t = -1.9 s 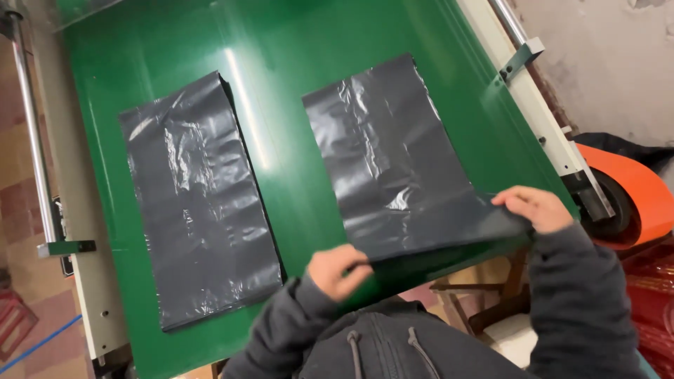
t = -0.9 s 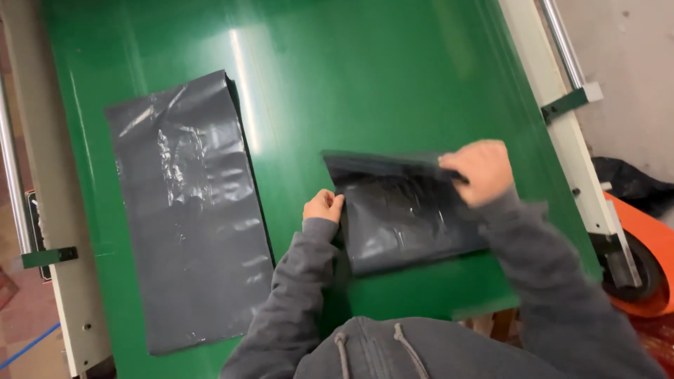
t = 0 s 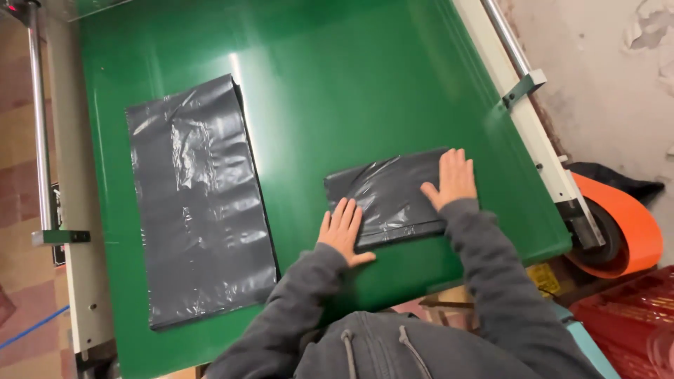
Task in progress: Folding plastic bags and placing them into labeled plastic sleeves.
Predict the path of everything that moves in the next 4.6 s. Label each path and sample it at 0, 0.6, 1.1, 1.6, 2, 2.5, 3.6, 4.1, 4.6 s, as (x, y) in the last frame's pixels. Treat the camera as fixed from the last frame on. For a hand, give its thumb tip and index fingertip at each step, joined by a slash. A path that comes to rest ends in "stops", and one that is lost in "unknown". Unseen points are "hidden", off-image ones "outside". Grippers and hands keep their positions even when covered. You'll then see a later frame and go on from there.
stack of black plastic bags: (392, 199) (425, 227) (404, 243) stops
stack of black plastic bags: (200, 202) (200, 202) (200, 202) (282, 222) (307, 217) (310, 214) (307, 230) (339, 236) (347, 259)
left hand: (373, 251)/(357, 205) (390, 220)/(385, 218) (290, 317)/(260, 281) (252, 336)/(253, 322) (242, 248)/(237, 243) (237, 243)/(234, 245) (279, 276)/(260, 241) (288, 229)/(293, 248) (295, 261)/(289, 254)
right hand: (411, 198)/(428, 165) (464, 238)/(465, 245) (346, 277)/(341, 272) (352, 290)/(365, 296) (353, 190)/(362, 188) (310, 158)/(310, 140) (311, 221)/(313, 189) (354, 276)/(347, 271) (337, 253)/(338, 220)

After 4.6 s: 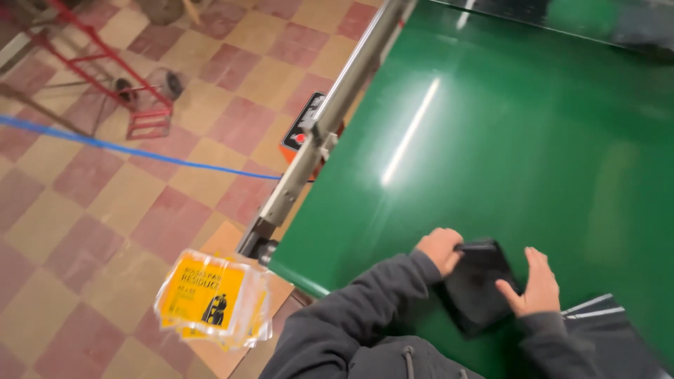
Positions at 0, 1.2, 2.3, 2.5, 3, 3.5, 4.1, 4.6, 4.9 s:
stack of black plastic bags: (611, 342) (611, 342) (611, 342) (611, 342) (611, 342) (611, 342) (576, 325) (558, 316) (522, 284)
stack of black plastic bags: (479, 286) (456, 269) (413, 274) (413, 283) (401, 296) (408, 271) hidden hidden hidden
yellow labeled plastic sleeve: (202, 292) (238, 215) (424, 184) (426, 192) (412, 220) (377, 236) (391, 200) (346, 194) (346, 194)
yellow labeled plastic sleeve: hidden (197, 236) (197, 236) (197, 236) (197, 236) (197, 236) (197, 236) (197, 223) (367, 175)
left hand: (458, 253)/(455, 243) (263, 229)/(266, 228) (427, 237)/(429, 225) (429, 245)/(433, 239) (368, 253)/(364, 249) (369, 256)/(364, 252) (244, 239)/(237, 240) (216, 221)/(221, 221) (394, 214)/(397, 212)
right hand: (499, 279)/(530, 257) (483, 270)/(485, 259) (422, 276)/(432, 264) (418, 272)/(428, 261) (434, 269)/(433, 274) (469, 262)/(466, 273) (482, 234)/(482, 240) (553, 311)/(563, 293) (525, 293)/(557, 275)

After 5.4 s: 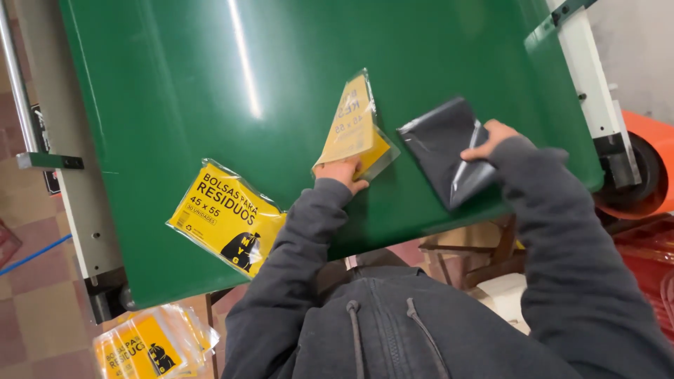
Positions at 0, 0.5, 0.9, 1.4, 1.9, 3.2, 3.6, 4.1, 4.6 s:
stack of black plastic bags: (449, 151) (403, 203) (377, 220) (365, 230) (390, 297) hidden hidden hidden hidden
yellow labeled plastic sleeve: (230, 218) (230, 218) (230, 218) (230, 218) (230, 218) (230, 218) (230, 218) (427, 365) hidden
yellow labeled plastic sleeve: (356, 128) (324, 126) (336, 127) (335, 146) (379, 228) (247, 228) (243, 220) (450, 369) outside
left hand: (365, 185)/(356, 168) (359, 163)/(355, 160) (377, 180)/(380, 167) (319, 202)/(310, 205) (351, 287)/(341, 284) (279, 231)/(230, 200) (283, 238)/(238, 203) (381, 329)/(393, 308) (526, 370)/(527, 366)
right hand: (464, 157)/(484, 135) (421, 209)/(421, 190) (385, 209)/(395, 188) (387, 179)/(390, 183) (441, 249)/(442, 254) (318, 215)/(322, 216) (305, 225)/(311, 228) outside outside

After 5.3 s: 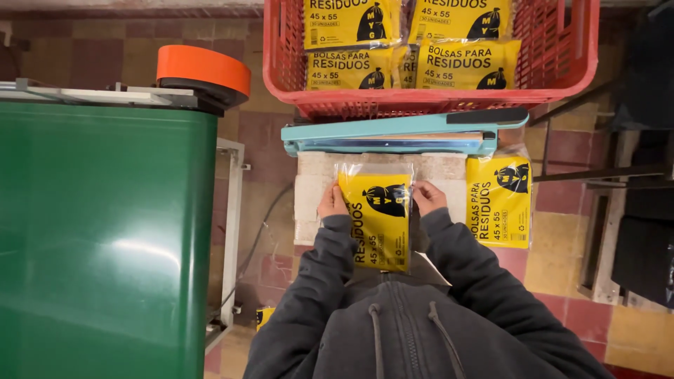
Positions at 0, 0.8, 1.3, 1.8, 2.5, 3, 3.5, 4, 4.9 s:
yellow labeled plastic sleeve: hidden (366, 195) (370, 197) (362, 206) (358, 200) (357, 193) (346, 181) stops
yellow labeled plastic sleeve: (376, 219) (436, 198) (437, 200) (429, 203) (428, 202) (427, 194) (422, 190) (428, 189) (404, 181)
left hand: (337, 187)/(337, 180) (334, 161)/(331, 166) (338, 162)/(336, 164) (338, 169)/(334, 170) (330, 162)/(324, 167) (330, 159)/(324, 162) (386, 177)/(382, 173) (401, 156)/(394, 154) (438, 201)/(431, 165)
right hand: (413, 188)/(411, 185) (477, 165)/(480, 161) (467, 169)/(478, 159) (466, 171)/(479, 160) (463, 168)/(478, 158) (468, 167)/(483, 152) (461, 168)/(480, 149) (467, 171)/(487, 151) (447, 149)/(449, 147)

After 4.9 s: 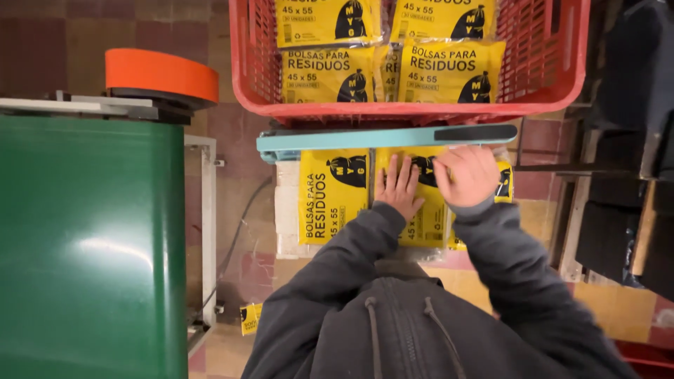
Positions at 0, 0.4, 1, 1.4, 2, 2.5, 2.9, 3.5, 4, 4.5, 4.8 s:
yellow labeled plastic sleeve: (334, 196) (334, 196) (334, 196) (334, 196) (334, 196) (334, 196) (334, 196) (334, 196) (322, 184) (318, 186) (308, 180)
yellow labeled plastic sleeve: (411, 198) (411, 198) (411, 198) (411, 198) (411, 198) (411, 198) (411, 198) (411, 198) (411, 198) (401, 196) (332, 194)
turquoise heat sealer: (383, 139) (378, 142) (371, 137) (373, 143) (374, 141) (376, 141) (374, 142) (382, 139) (342, 143) stops
left hand: (422, 200)/(415, 165) (423, 199)/(415, 165) (420, 214)/(418, 181) (407, 249)/(415, 234) (403, 260)/(409, 249) (372, 220)/(357, 176) (371, 220)/(356, 176) (440, 233)/(442, 193) (329, 183)/(297, 164) (305, 178)/(295, 168) (308, 187)/(295, 173)
right hand: (438, 158)/(442, 157) (416, 139)/(402, 129) (405, 140)/(406, 130) (407, 142)/(408, 131) (408, 141)/(410, 130) (411, 142)/(413, 128) (410, 142)/(413, 128) (418, 143)/(422, 129) (407, 167)/(408, 164) (417, 184)/(414, 171) (345, 186)/(351, 183)

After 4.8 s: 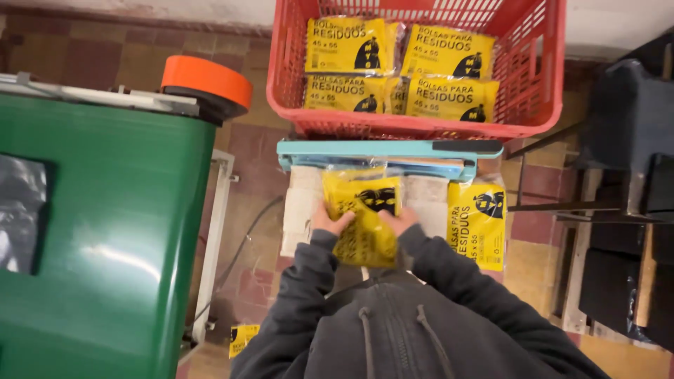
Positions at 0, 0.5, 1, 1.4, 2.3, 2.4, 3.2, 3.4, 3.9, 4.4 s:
yellow labeled plastic sleeve: (348, 205) (359, 133) (450, 72) hidden hidden hidden hidden hidden hidden hidden
yellow labeled plastic sleeve: (369, 219) (371, 125) (473, 83) (473, 83) hidden hidden hidden hidden hidden hidden
stack of black plastic bags: (19, 214) (19, 214) (19, 214) (19, 214) outside outside (73, 245) (54, 265) outside outside
left hand: (348, 212)/(337, 199) (337, 173)/(317, 142) (213, 290)/(193, 284) (184, 263)/(152, 252) (151, 271)/(139, 272) (128, 308)/(120, 304) (108, 271)/(112, 273) (101, 271)/(108, 273) (52, 283)/(52, 284) (121, 266)/(67, 255)
right hand: (381, 214)/(385, 214) (402, 125)/(403, 74) (496, 44)/(520, 24) (275, 155)/(265, 138) (165, 138)/(157, 112) (163, 162)/(142, 151) (88, 145)/(67, 124) (77, 151)/(59, 134) (143, 226)/(113, 227) (115, 222)/(85, 191)

